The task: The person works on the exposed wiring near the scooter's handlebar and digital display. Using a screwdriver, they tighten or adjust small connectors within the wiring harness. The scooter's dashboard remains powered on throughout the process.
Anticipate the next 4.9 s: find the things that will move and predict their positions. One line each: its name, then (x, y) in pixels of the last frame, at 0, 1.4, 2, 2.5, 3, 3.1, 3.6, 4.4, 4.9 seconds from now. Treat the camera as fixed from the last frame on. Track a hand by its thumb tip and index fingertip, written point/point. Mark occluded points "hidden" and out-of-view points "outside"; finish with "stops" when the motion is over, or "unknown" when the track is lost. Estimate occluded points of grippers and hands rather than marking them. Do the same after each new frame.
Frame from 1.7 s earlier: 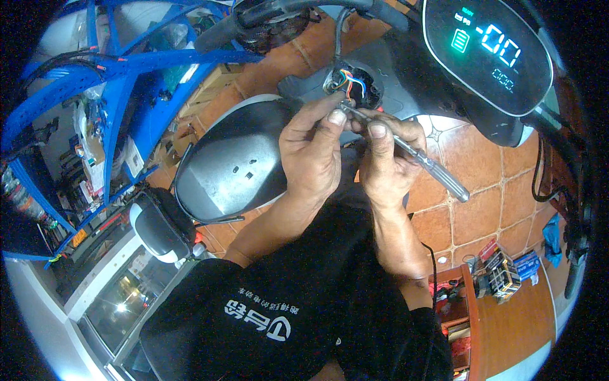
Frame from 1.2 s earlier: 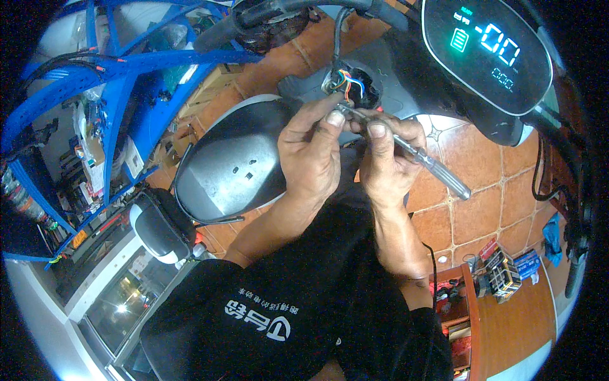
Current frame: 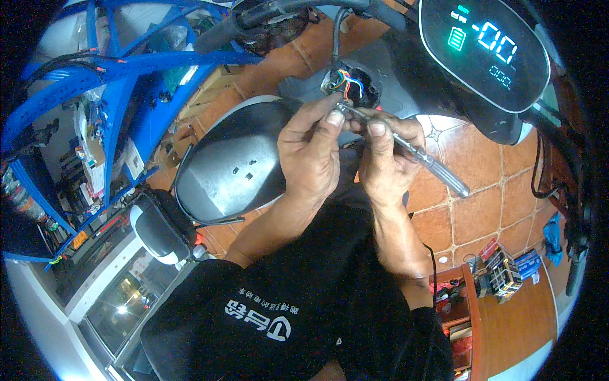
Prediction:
screwdriver with clear handle: (412, 150) (409, 151) (408, 152) (407, 152) (386, 143) (374, 127) (414, 146) (361, 92) (391, 105)
handlebar switch assembly with colored wires: (350, 90) (348, 90) (349, 91) (348, 92) (344, 87) (358, 107) (324, 85) (300, 82) hidden
left hand: (333, 119)/(334, 96) (333, 119)/(334, 94) (332, 120)/(333, 96) (331, 121)/(332, 97) (307, 123)/(293, 109) (310, 122)/(292, 92) (276, 78)/(281, 62) (265, 85)/(282, 83) (250, 96)/(262, 100)

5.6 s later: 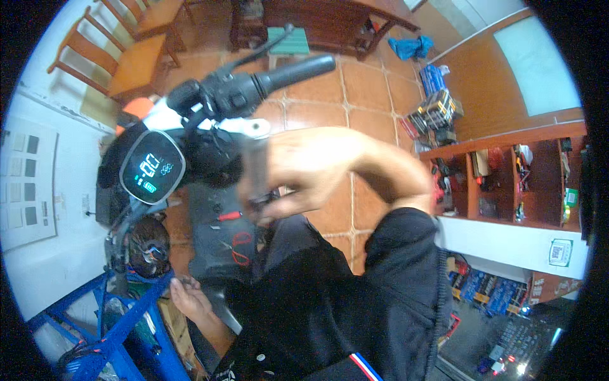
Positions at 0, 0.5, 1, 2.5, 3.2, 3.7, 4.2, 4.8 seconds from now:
screwdriver with clear handle: (257, 176) (271, 206) (206, 219) (195, 251) stops
left hand: (173, 280)/(180, 281) (164, 281)/(172, 277) (158, 264)/(155, 257) (162, 267)/(160, 259) stops
right hand: (266, 220)/(262, 208) (257, 234)/(251, 231) (191, 245)/(186, 239) (177, 260)/(173, 257) stops

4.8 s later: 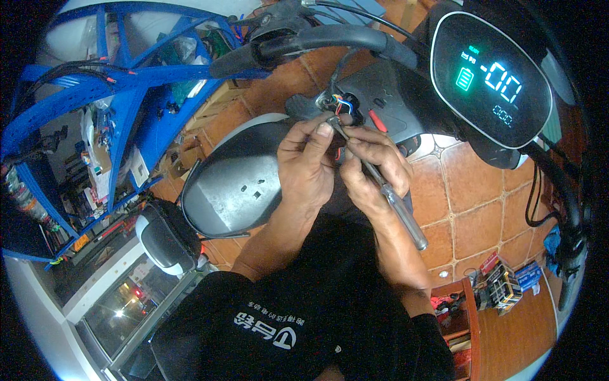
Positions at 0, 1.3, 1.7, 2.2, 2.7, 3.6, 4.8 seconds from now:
screwdriver with clear handle: (383, 186) (389, 186) (392, 180) (392, 180) (395, 174) (393, 171) (386, 173)

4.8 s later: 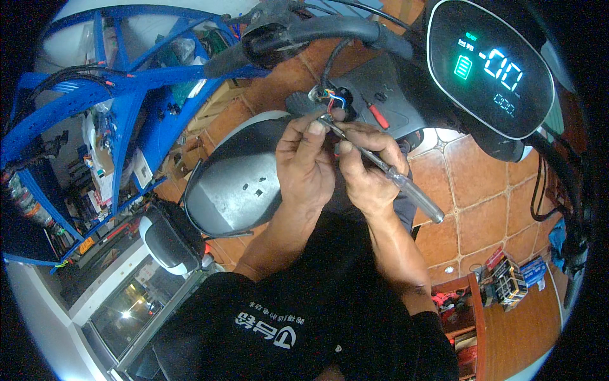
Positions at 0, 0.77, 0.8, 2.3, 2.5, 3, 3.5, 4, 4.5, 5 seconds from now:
screwdriver with clear handle: (385, 168) (399, 169) (399, 169) (393, 172) (386, 178) (385, 178) (385, 184) (372, 188) (366, 190) (338, 186)
handlebar switch assembly with colored wires: (332, 103) (334, 105) (334, 105) (331, 105) (331, 106) (333, 106) (333, 106) (337, 107) (335, 109) (302, 102)
left hand: (314, 128)/(321, 113) (313, 125)/(320, 113) (313, 125)/(319, 113) (306, 120)/(311, 111) (308, 119)/(313, 109) (312, 124)/(316, 114) (312, 124)/(317, 116) (311, 124)/(318, 118) (314, 130)/(323, 114) (283, 120)/(285, 98)
right hand: (343, 142)/(352, 138) (357, 146)/(367, 138) (357, 146)/(367, 138) (348, 146)/(358, 140) (344, 147)/(351, 144) (340, 147)/(349, 144) (345, 149)/(351, 146) (340, 153)/(349, 150) (336, 157)/(343, 152) (312, 154)/(315, 143)

